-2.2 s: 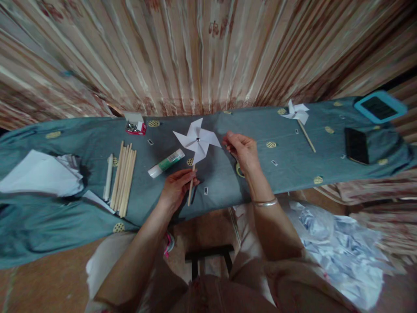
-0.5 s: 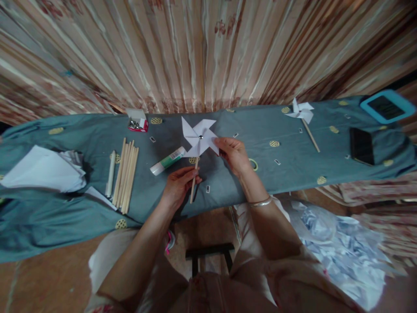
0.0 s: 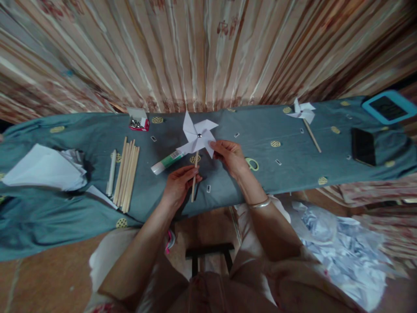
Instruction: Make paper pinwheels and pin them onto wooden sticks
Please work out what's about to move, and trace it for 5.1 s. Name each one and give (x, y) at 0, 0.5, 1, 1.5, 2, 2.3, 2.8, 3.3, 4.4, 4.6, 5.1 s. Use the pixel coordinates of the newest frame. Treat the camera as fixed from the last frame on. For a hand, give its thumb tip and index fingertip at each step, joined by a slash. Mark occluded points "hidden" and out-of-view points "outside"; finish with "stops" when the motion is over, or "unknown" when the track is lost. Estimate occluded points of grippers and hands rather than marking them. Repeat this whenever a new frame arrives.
right hand: (210, 142)/(214, 152) (206, 146)/(211, 157) (202, 147)/(208, 159) (201, 149)/(204, 159) (198, 151)/(202, 159) (200, 151)/(202, 159) (226, 132)/(225, 146) (219, 138)/(221, 140) (209, 144)/(213, 149) (206, 148)/(211, 152) (203, 150)/(209, 155)

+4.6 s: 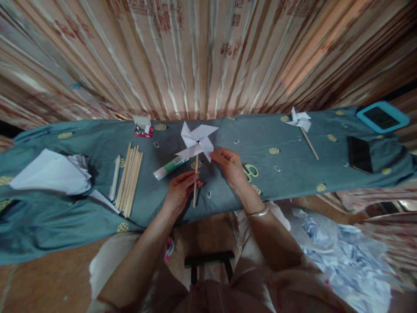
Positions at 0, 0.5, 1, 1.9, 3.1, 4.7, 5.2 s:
white paper pinwheel on a wooden stick: (197, 147) (198, 147) (199, 147) (200, 148) (161, 141) (300, 121) (295, 122)
left hand: (201, 175)/(197, 173) (201, 175)/(197, 173) (201, 176)/(197, 173) (202, 176)/(198, 174) (189, 168)/(186, 164) (200, 172)/(197, 166) (200, 172)/(197, 166)
right hand: (207, 155)/(213, 158) (204, 157)/(210, 162) (203, 159)/(209, 165) (200, 161)/(206, 165) (184, 189)/(191, 188) (302, 149)/(304, 153) (300, 144)/(309, 149)

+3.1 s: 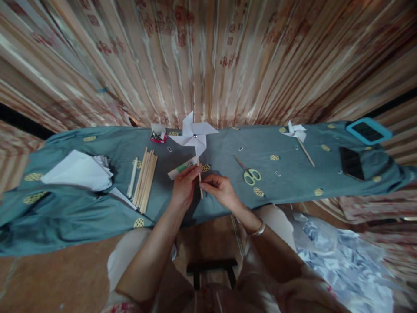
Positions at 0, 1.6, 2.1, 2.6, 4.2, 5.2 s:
white paper pinwheel on a wooden stick: (195, 141) (297, 132) (293, 132) stops
left hand: (203, 168)/(200, 165) (211, 173)/(207, 167) (211, 173)/(207, 168) (212, 176)/(210, 171) (174, 272)/(171, 277) (97, 185)/(97, 180)
right hand: (198, 187)/(202, 187) (300, 157)/(303, 161) (298, 152)/(307, 157) (292, 157)/(296, 157) (202, 170)/(204, 175) (202, 171)/(203, 175)

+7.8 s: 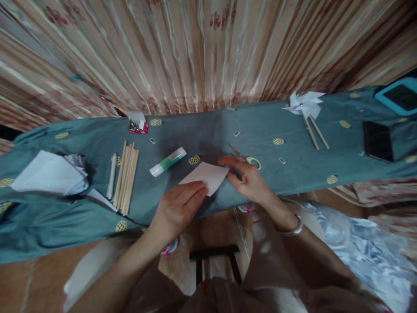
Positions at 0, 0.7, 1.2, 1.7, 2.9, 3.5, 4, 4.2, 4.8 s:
square sheet of white paper: (205, 177) (210, 182) (208, 179) (208, 179) (208, 178) (209, 177) (211, 181) (210, 182) (209, 186)
left hand: (201, 197)/(207, 192) (207, 192)/(207, 179) (205, 196)/(211, 184) (214, 211)/(214, 188) (215, 211)/(214, 186) (214, 210)/(213, 187) (197, 212)/(199, 191) (194, 213)/(196, 193) (196, 197)/(203, 178)
right hand: (230, 174)/(218, 165) (220, 184)/(217, 187) (218, 178)/(218, 181) (218, 175)/(219, 179) (218, 173)/(219, 179) (212, 183)/(218, 177) (228, 180)/(227, 178) (234, 179)/(228, 178) (221, 189)/(221, 189)

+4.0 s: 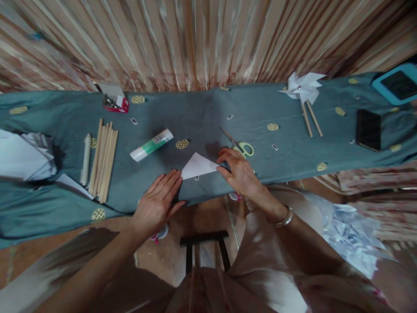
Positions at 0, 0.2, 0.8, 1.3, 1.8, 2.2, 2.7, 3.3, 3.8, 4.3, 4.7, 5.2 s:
square sheet of white paper: (198, 167) (197, 167) (195, 171) (205, 174) (203, 164) (203, 171) (195, 173) (196, 170) (193, 170) stops
left hand: (183, 200)/(186, 178) (180, 201)/(182, 180) (182, 184)/(189, 163) (196, 178)/(211, 165) (201, 174)/(202, 177) (198, 180)/(199, 183) (185, 187)/(189, 183) (183, 190)/(194, 174) (197, 202)/(202, 181) stops
right hand: (218, 167)/(217, 165) (224, 166)/(218, 165) (210, 176)/(209, 176) (213, 177)/(210, 180) (220, 173)/(207, 172) (216, 173)/(207, 173) (211, 178)/(209, 180) (208, 168)/(207, 171) stops

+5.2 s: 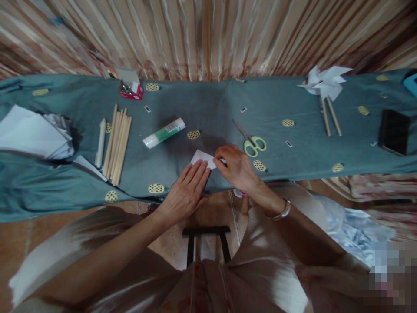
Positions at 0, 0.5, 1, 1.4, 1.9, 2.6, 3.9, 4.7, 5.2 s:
square sheet of white paper: (202, 160) (203, 159) (204, 162) (203, 163) (201, 164) (200, 150) (178, 113) (181, 115) (183, 115)
scissors with light green handles: (250, 140) (250, 140) (250, 140) (250, 140) (250, 140) (250, 140) (215, 144) (212, 154) (210, 154)
left hand: (206, 195)/(210, 170) (206, 195)/(210, 170) (198, 193)/(202, 175) (186, 190)/(191, 181) (183, 182)/(186, 181) (198, 155)/(190, 163) (172, 118)/(173, 125) (176, 120)/(176, 127) (177, 123)/(177, 126)
right hand: (216, 158)/(215, 164) (212, 162)/(213, 161) (223, 162)/(221, 159) (232, 163)/(224, 160) (222, 162)/(219, 163) (237, 144)/(232, 135) (216, 148)/(207, 152) (207, 169)/(203, 161) (207, 170)/(203, 162)

